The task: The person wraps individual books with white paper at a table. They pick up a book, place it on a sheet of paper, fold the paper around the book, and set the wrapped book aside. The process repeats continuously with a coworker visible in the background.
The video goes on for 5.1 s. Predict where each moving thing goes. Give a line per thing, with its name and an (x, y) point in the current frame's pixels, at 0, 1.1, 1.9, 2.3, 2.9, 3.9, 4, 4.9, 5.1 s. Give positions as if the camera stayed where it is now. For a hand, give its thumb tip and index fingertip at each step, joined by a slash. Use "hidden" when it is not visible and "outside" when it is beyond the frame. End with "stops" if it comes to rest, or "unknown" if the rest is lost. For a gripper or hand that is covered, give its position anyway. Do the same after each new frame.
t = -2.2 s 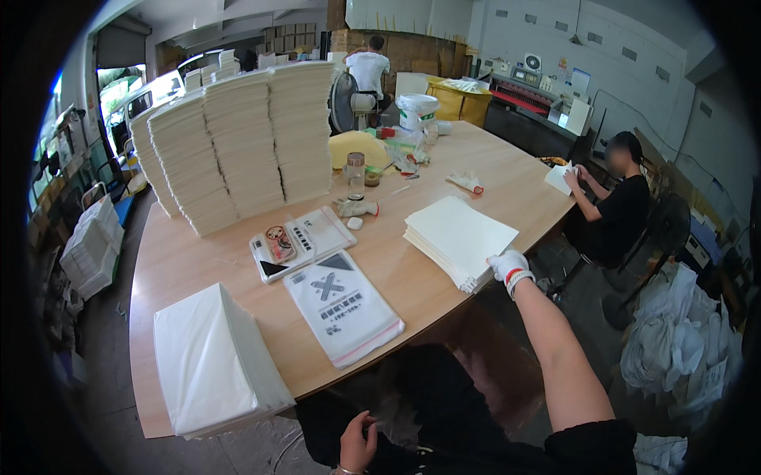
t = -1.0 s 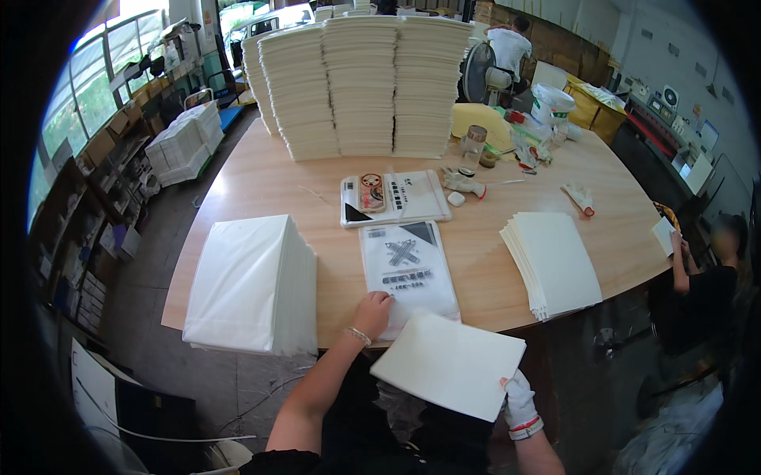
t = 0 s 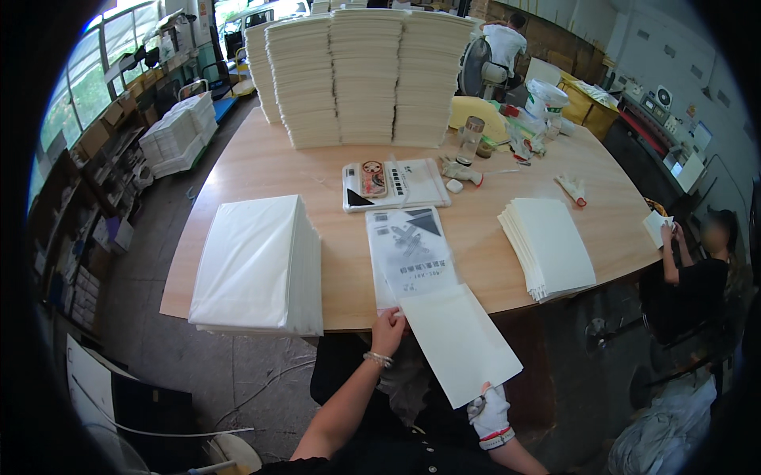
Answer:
cream paper bundle: (459, 342) (419, 289) (414, 290) (417, 285) (415, 289) (244, 259) stops
clear printed plastic bag: (411, 261) (421, 290) (412, 292) (419, 287) (416, 289) (244, 259) stops
left hand: (401, 316)/(398, 310) (405, 358)/(389, 332) (383, 351)/(395, 352) (382, 355)/(388, 342) (368, 331)/(372, 339) (165, 306)/(156, 287) (159, 319)/(144, 302) (365, 357)/(371, 353) (392, 319)/(393, 309)
right hand: (488, 381)/(483, 380) (465, 337)/(467, 333) (507, 322)/(505, 321) (470, 336)/(468, 327) (459, 323)/(466, 325) (404, 307)/(394, 304) (494, 305)/(486, 308) (580, 281)/(572, 281) (582, 256)/(578, 260)

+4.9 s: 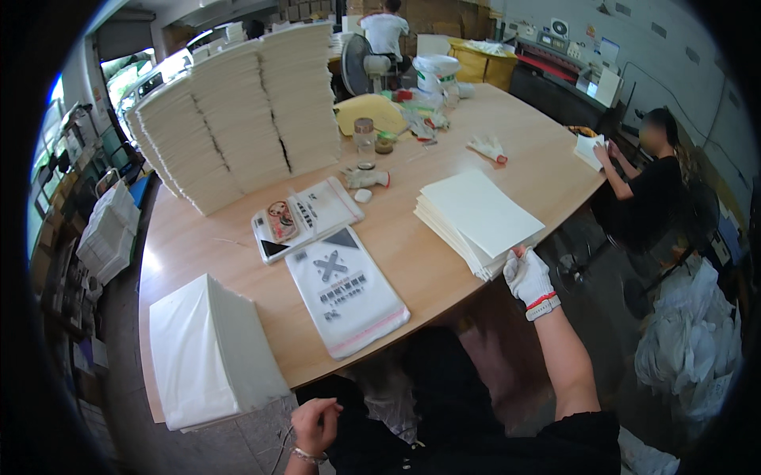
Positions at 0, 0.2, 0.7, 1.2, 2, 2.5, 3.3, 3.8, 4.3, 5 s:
cream paper bundle: (482, 211) (479, 202) (426, 354) (406, 335) (413, 345) (399, 383) (369, 307) (367, 312) (365, 310) (369, 326)
clear printed plastic bag: (346, 291) (343, 289) (345, 281) (335, 282) (341, 288) (341, 310) (374, 310) (369, 315) (367, 313) (369, 326)
left hand: (330, 405)/(333, 401) (346, 355)/(344, 345) (344, 320)/(342, 319) (331, 316)/(328, 318) (354, 342)/(346, 331) (393, 358)/(385, 348) (373, 371)/(374, 366) (358, 378)/(372, 378) (361, 384)/(359, 377) (346, 368)/(344, 365)
right hand: (526, 244)/(517, 247) (518, 218)/(515, 224) (485, 354)/(472, 342) (457, 355)/(455, 354) (451, 374)/(448, 375) (441, 426)/(440, 430) (404, 369)/(403, 372) (448, 324)/(452, 327) (429, 340)/(430, 337) (422, 346)/(419, 331)

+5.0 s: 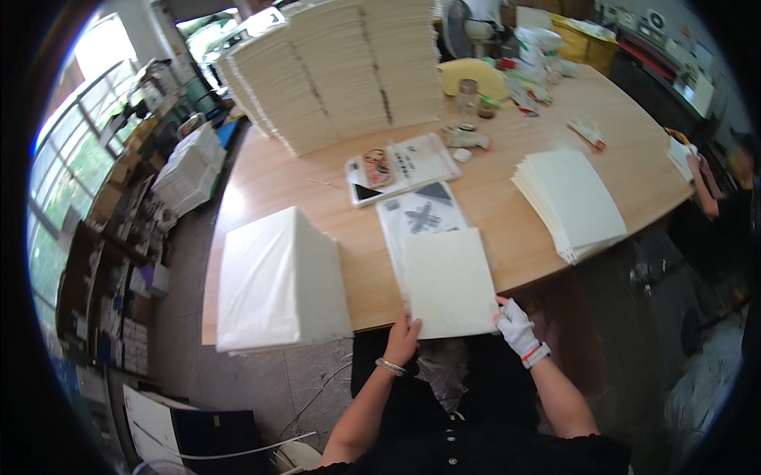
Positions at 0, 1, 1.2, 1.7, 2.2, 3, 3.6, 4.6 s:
cream paper bundle: (448, 284) (260, 279) stops
clear printed plastic bag: (448, 284) (260, 279) stops
cream paper bundle: (579, 198) (579, 198) (577, 198) (576, 188) (559, 226) (492, 303) (468, 307) (444, 268)
clear printed plastic bag: hidden (435, 243) (435, 243) (435, 243) (433, 244) (428, 244) (447, 262) (445, 273)
left hand: (415, 321)/(414, 318) (233, 368)/(226, 356) (303, 367)/(299, 359) (432, 318)/(436, 308) (420, 272)/(420, 270) (433, 284)/(436, 280) (479, 346)/(480, 338) (421, 336)/(435, 337)
right hand: (493, 316)/(494, 300) (577, 263)/(569, 258) (576, 259)/(577, 258) (593, 227)/(589, 236) (595, 278)/(589, 264) (522, 349)/(518, 350) (479, 355)/(470, 356) (555, 286)/(558, 285)

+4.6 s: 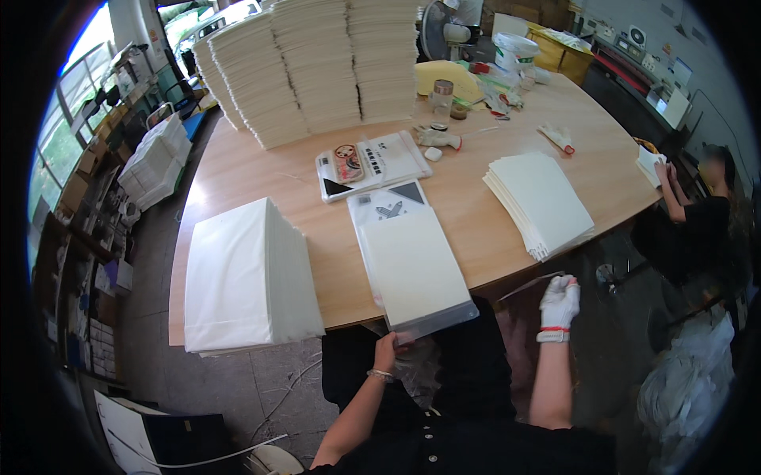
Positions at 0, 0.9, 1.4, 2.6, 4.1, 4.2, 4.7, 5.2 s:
cream paper bundle: (414, 265) (412, 266) (349, 247) (228, 274) stops
clear printed plastic bag: (415, 270) (412, 267) (349, 247) (228, 274) stops
cream paper bundle: (546, 198) (546, 198) (546, 198) (546, 198) (462, 312) (459, 320) (443, 329) (420, 264)
clear printed plastic bag: hidden hidden hidden hidden (402, 239) (404, 246) (415, 270) (421, 268)
left hand: (392, 333)/(406, 334) (377, 318)/(377, 327) (301, 324)/(293, 310) (386, 334)/(387, 325) (416, 296)/(396, 282) (433, 301)/(426, 288) (440, 335)/(438, 327) (411, 331)/(408, 325)
right hand: (525, 283)/(528, 282) (461, 294)/(468, 296) (408, 307)/(399, 288) (573, 247)/(567, 248) (499, 350)/(492, 348) (494, 358)/(488, 357) (460, 377)/(458, 375) (440, 327)/(435, 329)

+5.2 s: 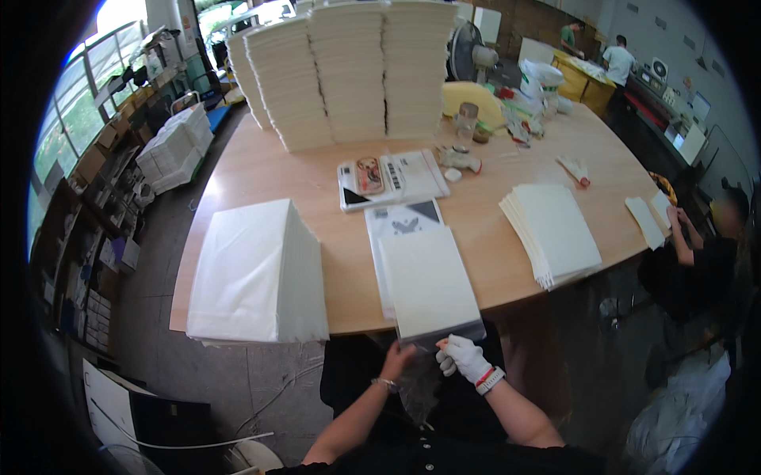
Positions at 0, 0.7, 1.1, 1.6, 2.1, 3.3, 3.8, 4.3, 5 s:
cream paper bundle: (429, 280) (423, 284) (425, 283) (422, 285) (348, 259) (239, 265) stops
clear printed plastic bag: (429, 285) (424, 289) (425, 287) (422, 285) (348, 259) (239, 265) stops
cream paper bundle: (558, 229) (558, 229) (558, 229) (558, 229) (558, 229) (559, 223) (513, 290) (466, 322) (445, 310)
clear printed plastic bag: hidden hidden hidden hidden (430, 253) (430, 253) (413, 254) (411, 255) (430, 284)
left hand: (413, 346)/(411, 339) (387, 351)/(395, 353) (396, 352)/(395, 346) (383, 329)/(386, 336) (302, 330)/(293, 322) (401, 311)/(406, 294) (395, 284)/(396, 279) (395, 284)/(396, 281) (444, 348)/(446, 339)
right hand: (442, 344)/(437, 346) (538, 346)/(541, 343) (475, 334)/(474, 333) (470, 311)/(478, 313) (409, 323)/(401, 307) (585, 265)/(574, 265) (561, 321)/(555, 305) (501, 361)/(499, 360) (459, 357)/(449, 352)

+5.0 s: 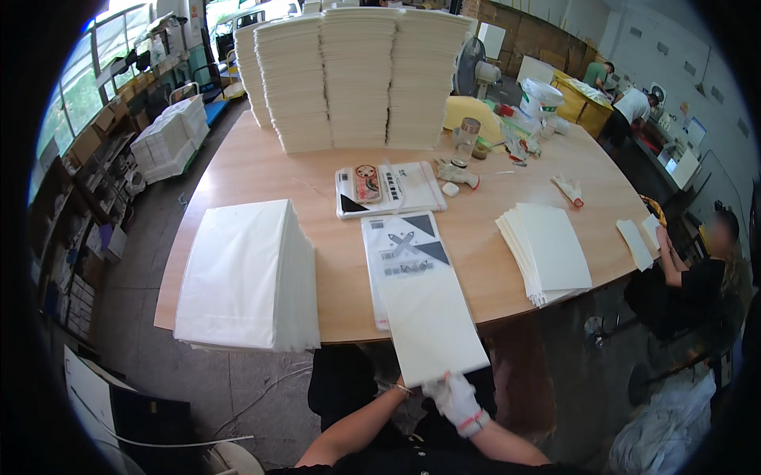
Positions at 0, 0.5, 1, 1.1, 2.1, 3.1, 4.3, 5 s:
cream paper bundle: (434, 324) (416, 296) (413, 296) (413, 297) (417, 304) (230, 272) stops
clear printed plastic bag: (419, 297) (417, 300) (413, 302) (412, 302) (417, 303) (230, 272) stops
cream paper bundle: (554, 247) (554, 247) (554, 247) (554, 247) (554, 247) (554, 247) (552, 244) (458, 349)
left hand: (431, 361)/(432, 353) (390, 358)/(399, 362) (375, 361)/(383, 364) (370, 360)/(370, 347) (377, 344)/(379, 348) (158, 343)/(152, 334) (392, 314)/(394, 306) (386, 293)/(387, 285)
right hand: (448, 371)/(438, 366) (412, 359)/(415, 356) (528, 354)/(530, 357) (500, 375)/(499, 369) (455, 337)/(461, 333) (384, 320)/(375, 328) (580, 275)/(580, 279) (513, 358)/(507, 350)

